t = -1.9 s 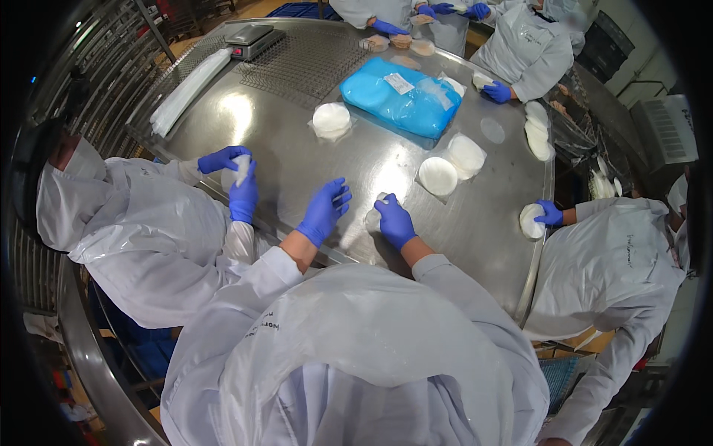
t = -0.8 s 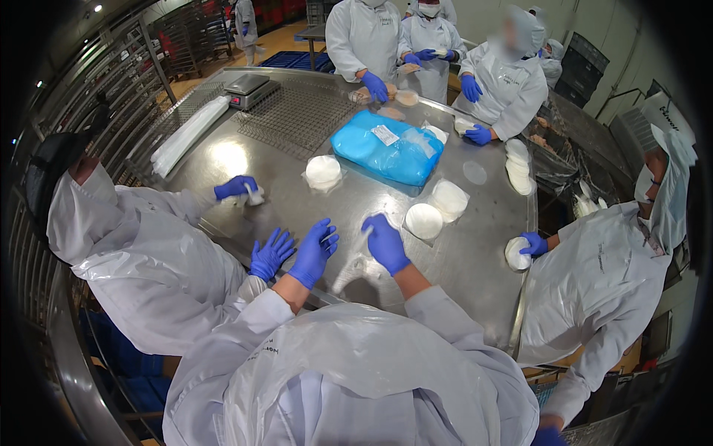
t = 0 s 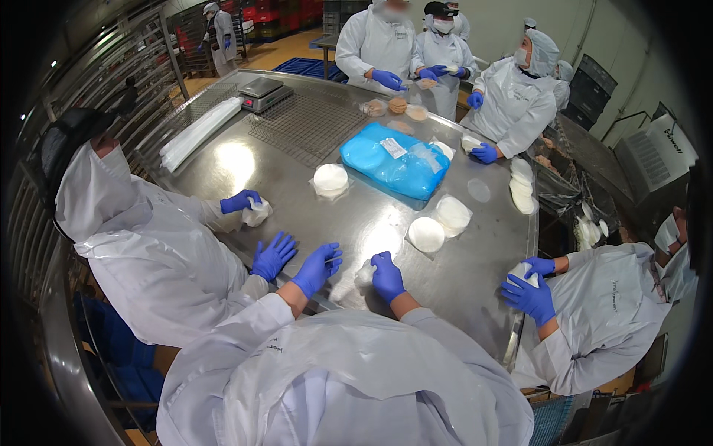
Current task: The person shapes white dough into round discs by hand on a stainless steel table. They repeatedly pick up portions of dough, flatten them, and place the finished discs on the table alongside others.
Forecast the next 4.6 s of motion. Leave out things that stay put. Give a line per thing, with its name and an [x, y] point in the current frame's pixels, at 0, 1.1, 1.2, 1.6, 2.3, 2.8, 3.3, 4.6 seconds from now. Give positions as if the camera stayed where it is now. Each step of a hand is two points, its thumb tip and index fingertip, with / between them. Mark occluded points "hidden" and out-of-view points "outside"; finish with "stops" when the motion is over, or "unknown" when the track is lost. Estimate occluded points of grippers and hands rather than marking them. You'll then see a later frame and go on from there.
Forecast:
stack of white round discs: [369, 273] [369, 262] [367, 270] [353, 264] [362, 275] stops
left hand: [332, 247]/[339, 244] [333, 240]/[340, 238] [336, 247]/[341, 244] [343, 263]/[349, 254] [331, 258]/[329, 268] [332, 261]/[335, 270] [329, 280]/[335, 264] [329, 273]/[335, 263]
right hand: [379, 263]/[372, 257] [375, 254]/[367, 247] [375, 260]/[368, 253] [370, 265]/[364, 245] [373, 268]/[365, 262] stops

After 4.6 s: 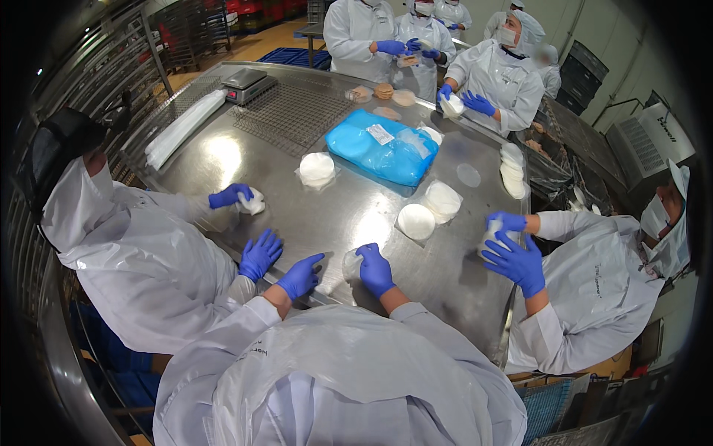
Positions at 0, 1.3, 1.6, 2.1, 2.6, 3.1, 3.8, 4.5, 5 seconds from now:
stack of white round discs: [353, 265] [350, 260] [339, 266] [341, 251] [343, 231] [357, 261] [423, 144] [340, 258] [352, 270]
left hand: [319, 265]/[324, 255] [319, 252]/[325, 253] [326, 260]/[333, 253] [309, 245]/[320, 251] [327, 235]/[336, 231] [312, 241]/[320, 237] [320, 246]/[329, 244] [332, 261]/[338, 259] [315, 244]/[323, 242]
right hand: [366, 261]/[359, 253] [362, 252]/[354, 245] [353, 263]/[348, 247] [352, 246]/[345, 237] [353, 240]/[359, 231] [357, 246]/[354, 243] [447, 143]/[442, 138] [356, 256]/[352, 236] [364, 259]/[354, 255]

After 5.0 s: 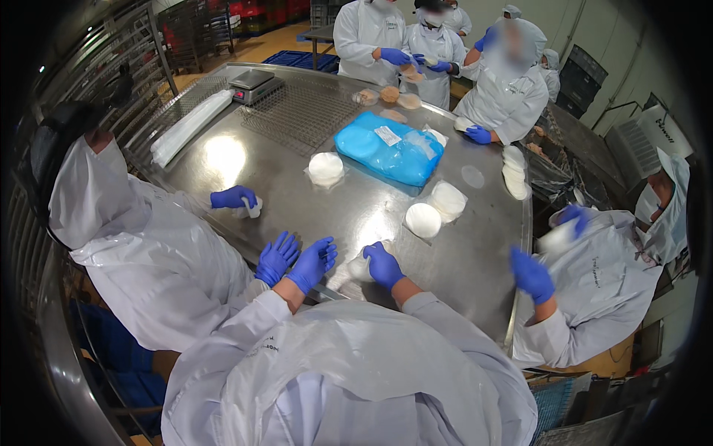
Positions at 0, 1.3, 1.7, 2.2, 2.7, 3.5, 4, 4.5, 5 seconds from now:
stack of white round discs: [362, 266] [364, 230] [370, 233] hidden hidden hidden hidden hidden hidden
left hand: [325, 241]/[333, 240] [354, 239]/[352, 225] [346, 242]/[347, 230] [381, 276]/[387, 262] [379, 290]/[386, 279] [377, 287]/[386, 279] stops
right hand: [374, 256]/[364, 252] [376, 238]/[381, 227] [387, 238]/[381, 222] [356, 266]/[353, 262] [354, 274]/[350, 270] stops

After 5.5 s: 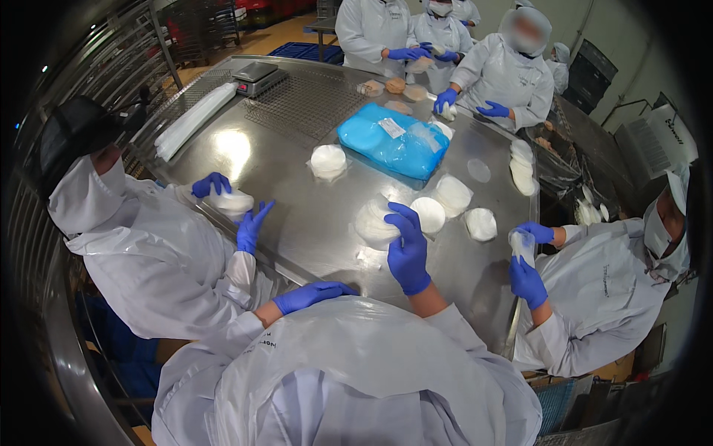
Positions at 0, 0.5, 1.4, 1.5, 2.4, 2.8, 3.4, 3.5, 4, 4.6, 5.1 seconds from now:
stack of white round discs: [378, 223] [365, 259] [366, 239] [368, 235] [379, 168] [394, 185] [379, 254] [377, 247] [389, 234] [376, 272] [383, 230]
left hand: [343, 293]/[356, 296] [342, 283]/[344, 273] [356, 229]/[359, 228] [358, 227]/[361, 226] [372, 161]/[365, 151] [381, 175]/[378, 162] [339, 220]/[346, 218] [346, 233]/[348, 229] [352, 238]/[359, 236] [364, 267]/[369, 261] [370, 245]/[380, 250]
right hand: [396, 240]/[384, 224] [378, 251]/[371, 244] [379, 239]/[378, 223] [381, 236]/[380, 221] [408, 165]/[424, 153] [410, 177]/[409, 166] [385, 239]/[383, 234] [383, 236]/[381, 231] [398, 252]/[390, 241] [389, 275]/[387, 257] [394, 236]/[402, 221]

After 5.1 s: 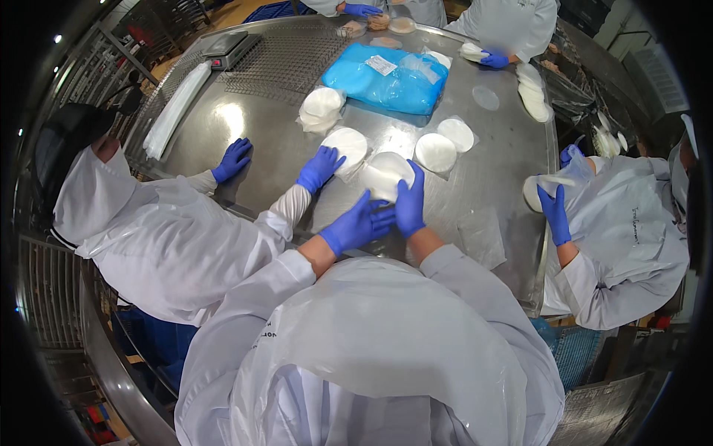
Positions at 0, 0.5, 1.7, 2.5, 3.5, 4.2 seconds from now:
stack of white round discs: [388, 177] [362, 136] [373, 194] [370, 181] [375, 210] [368, 190]
left hand: [375, 197]/[388, 199] [362, 147]/[362, 136] [363, 193]/[367, 182] [364, 189]/[368, 178] [364, 210]/[371, 203] [340, 194]/[354, 198]
right hand: [400, 182]/[406, 163] [406, 141]/[425, 112] [393, 187]/[384, 170] [380, 190]/[405, 159] [397, 199]/[391, 190] [383, 184]/[378, 171]

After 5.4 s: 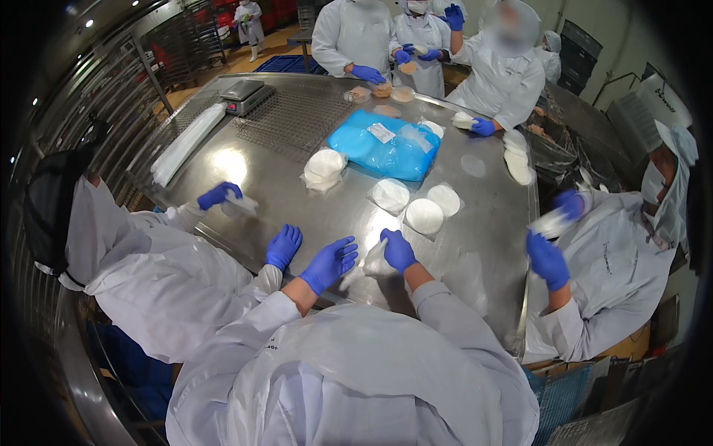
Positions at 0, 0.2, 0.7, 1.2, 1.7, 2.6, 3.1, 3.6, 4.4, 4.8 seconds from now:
stack of white round discs: [378, 258] [361, 259] [364, 269] stops
left hand: [343, 242]/[351, 240] [348, 257]/[348, 249] [338, 249]/[339, 240] [343, 259]/[339, 265] [344, 259]/[344, 270] [338, 262]/[343, 265] stops
right hand: [385, 246]/[381, 240] [377, 255]/[373, 239] [371, 262]/[363, 258] [365, 263]/[361, 261] [368, 263]/[363, 259] stops

